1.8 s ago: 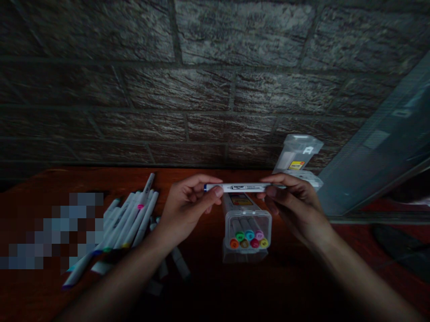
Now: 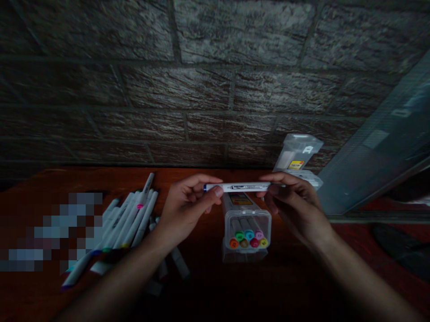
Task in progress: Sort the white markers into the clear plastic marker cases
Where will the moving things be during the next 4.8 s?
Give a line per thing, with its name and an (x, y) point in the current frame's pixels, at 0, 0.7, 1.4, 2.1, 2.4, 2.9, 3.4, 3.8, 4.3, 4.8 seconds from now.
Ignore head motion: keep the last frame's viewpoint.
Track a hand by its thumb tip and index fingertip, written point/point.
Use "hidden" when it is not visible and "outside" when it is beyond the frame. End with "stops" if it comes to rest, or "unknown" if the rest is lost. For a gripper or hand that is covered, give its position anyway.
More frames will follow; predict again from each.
white marker with blue end cap: (245, 187) (242, 186) (241, 185) (242, 184) (243, 184) (242, 184) (242, 185) (248, 191) (243, 188) (236, 191)
left hand: (223, 189)/(223, 184) (219, 185)/(221, 181) (216, 179)/(222, 183) (217, 183)/(220, 179) (220, 187)/(219, 182) (221, 187)/(221, 181) (224, 190)/(224, 182) (230, 200)/(232, 190) (228, 195)/(227, 185) (233, 209)/(232, 192)
right hand: (269, 187)/(261, 179) (265, 186)/(261, 180) (262, 187)/(260, 182) (259, 189)/(260, 178) (260, 189)/(260, 177) (260, 190)/(261, 178) (260, 197)/(262, 180) (264, 198)/(265, 183) (264, 188)/(263, 181) (252, 202)/(251, 180)

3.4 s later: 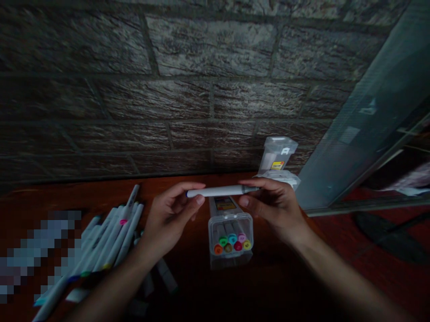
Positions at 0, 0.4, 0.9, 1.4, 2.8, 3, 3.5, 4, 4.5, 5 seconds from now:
white marker with blue end cap: (222, 191) (228, 196) (223, 194) (215, 198) (204, 175) (205, 177) (205, 178) (204, 177) (197, 154) (219, 170)
left hand: (206, 197)/(206, 189) (212, 206)/(214, 196) (209, 202)/(207, 192) (212, 216)/(209, 200) (204, 178)/(203, 168) (205, 178)/(204, 168) (204, 179)/(203, 169) (204, 179)/(202, 169) (186, 155)/(172, 141) (209, 180)/(213, 173)
right hand: (238, 202)/(239, 185) (240, 202)/(241, 188) (242, 192)/(242, 186) (232, 206)/(228, 186) (199, 177)/(189, 168) (199, 178)/(186, 167) (197, 180)/(185, 168) (199, 181)/(186, 168) (217, 164)/(210, 155) (222, 177)/(219, 164)

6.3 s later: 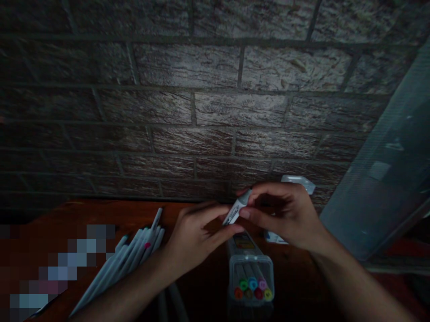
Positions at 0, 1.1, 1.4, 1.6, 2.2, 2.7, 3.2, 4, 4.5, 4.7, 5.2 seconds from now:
white marker with blue end cap: (236, 209) (238, 211) (239, 211) (239, 212) (244, 219) (247, 223) stops
left hand: (240, 228)/(242, 216) (243, 232)/(244, 223) (244, 232)/(244, 224) (244, 232)/(244, 224) (247, 238)/(245, 238) (247, 243)/(257, 225) (245, 238)/(246, 232) (246, 241)/(247, 240) (246, 242)/(248, 239) (246, 241)/(249, 236) (244, 233)/(243, 233)
right hand: (239, 214)/(242, 210) (241, 211)/(241, 206) (243, 208)/(242, 207) (243, 209)/(243, 208) (251, 213)/(249, 213) (257, 210)/(253, 220) (257, 217)/(252, 210) (258, 225)/(253, 211) (259, 224)/(253, 212) (258, 221)/(254, 218) (256, 213)/(249, 214)

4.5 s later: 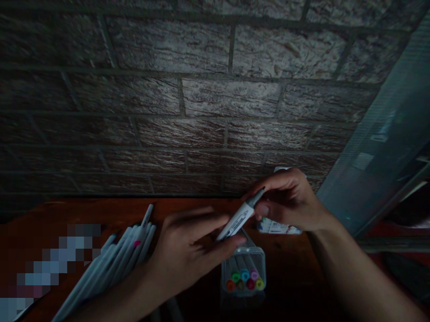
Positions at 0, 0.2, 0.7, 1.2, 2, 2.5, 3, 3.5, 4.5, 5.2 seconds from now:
white marker with blue end cap: (239, 217) (239, 217) (237, 217) (239, 218) (236, 217) (236, 216) (236, 216) (237, 216) (238, 216) (251, 253)
left hand: (237, 236)/(239, 233) (238, 235)/(240, 230) (235, 226)/(234, 227) (236, 228)/(235, 229) (231, 224)/(237, 228) (229, 224)/(235, 226) (229, 224)/(235, 226) (228, 224)/(235, 228) (235, 224)/(237, 224) (255, 258)/(274, 261)
right hand: (250, 217)/(244, 205) (249, 214)/(245, 211) (247, 206)/(240, 207) (251, 210)/(239, 205) (253, 209)/(250, 196) (253, 207)/(251, 196) (254, 202)/(252, 196) (254, 200)/(252, 195) (258, 208)/(258, 197) (266, 240)/(257, 222)

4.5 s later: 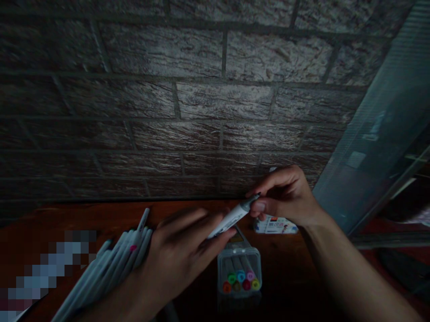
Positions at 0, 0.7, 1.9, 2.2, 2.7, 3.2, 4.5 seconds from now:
white marker with blue end cap: (232, 217) (244, 253) (281, 279) (290, 292) outside (261, 293) hidden
left hand: (229, 225)/(231, 225) (248, 259)/(267, 261) (246, 265)/(256, 262) (247, 268)/(261, 262) (232, 237)/(240, 232) (231, 233)/(239, 231) (229, 232)/(239, 232)
right hand: (250, 209)/(249, 198) (258, 240)/(249, 223) (337, 315)/(331, 313) outside/(336, 320) outside outside/(268, 311) (239, 278)/(231, 282)

